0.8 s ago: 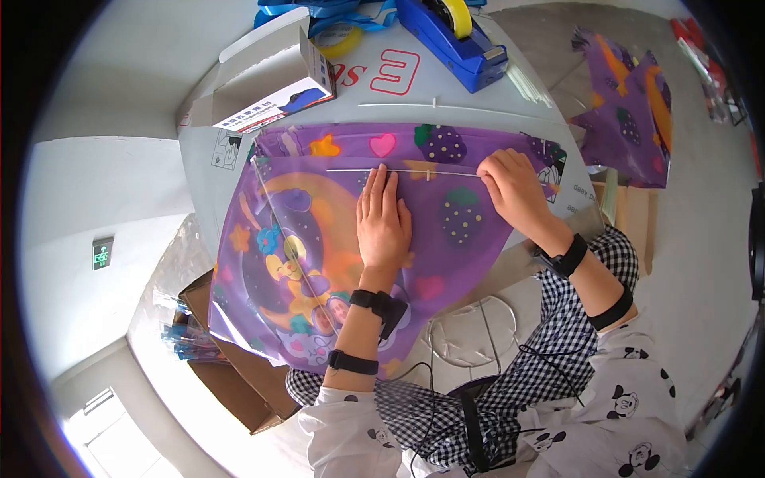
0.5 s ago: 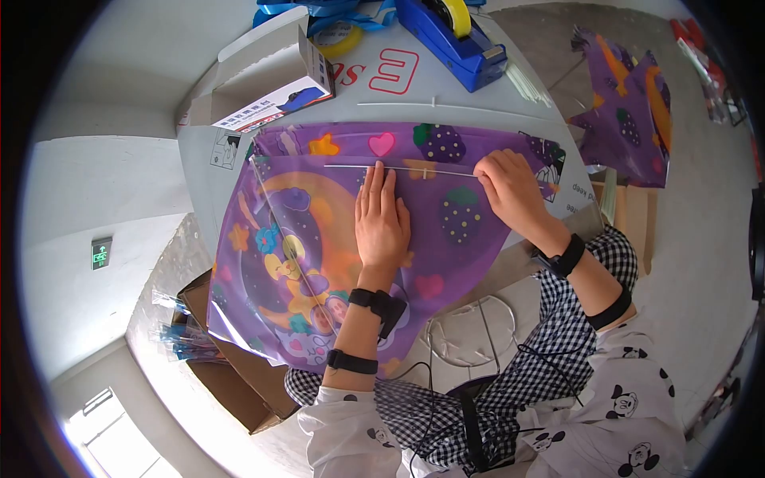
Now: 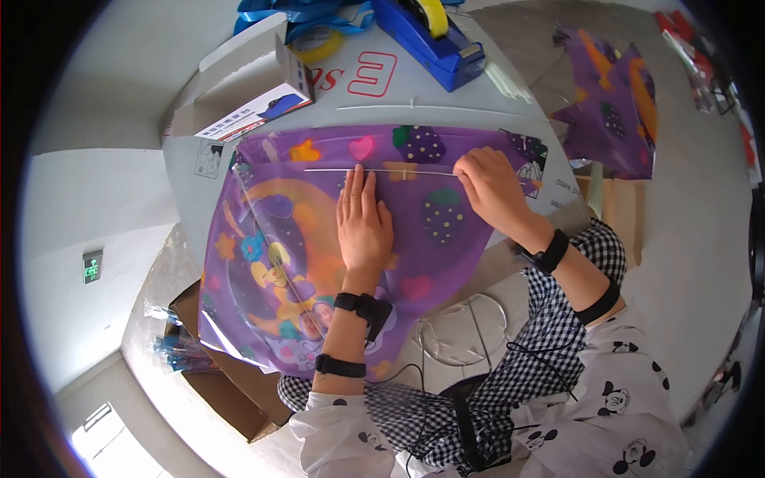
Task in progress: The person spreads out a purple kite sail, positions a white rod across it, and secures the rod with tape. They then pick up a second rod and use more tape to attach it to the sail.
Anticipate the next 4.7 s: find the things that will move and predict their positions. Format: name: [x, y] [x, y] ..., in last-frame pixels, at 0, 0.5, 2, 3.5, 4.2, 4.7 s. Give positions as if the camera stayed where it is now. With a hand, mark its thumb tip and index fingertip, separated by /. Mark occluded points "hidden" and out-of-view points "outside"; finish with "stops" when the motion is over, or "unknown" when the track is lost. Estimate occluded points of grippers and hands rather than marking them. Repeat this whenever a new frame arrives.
right hand: [463, 173]/[464, 174] [467, 181]/[466, 177] [404, 187]/[403, 169] [407, 182]/[409, 167] [407, 184]/[410, 171] [428, 199]/[429, 173]

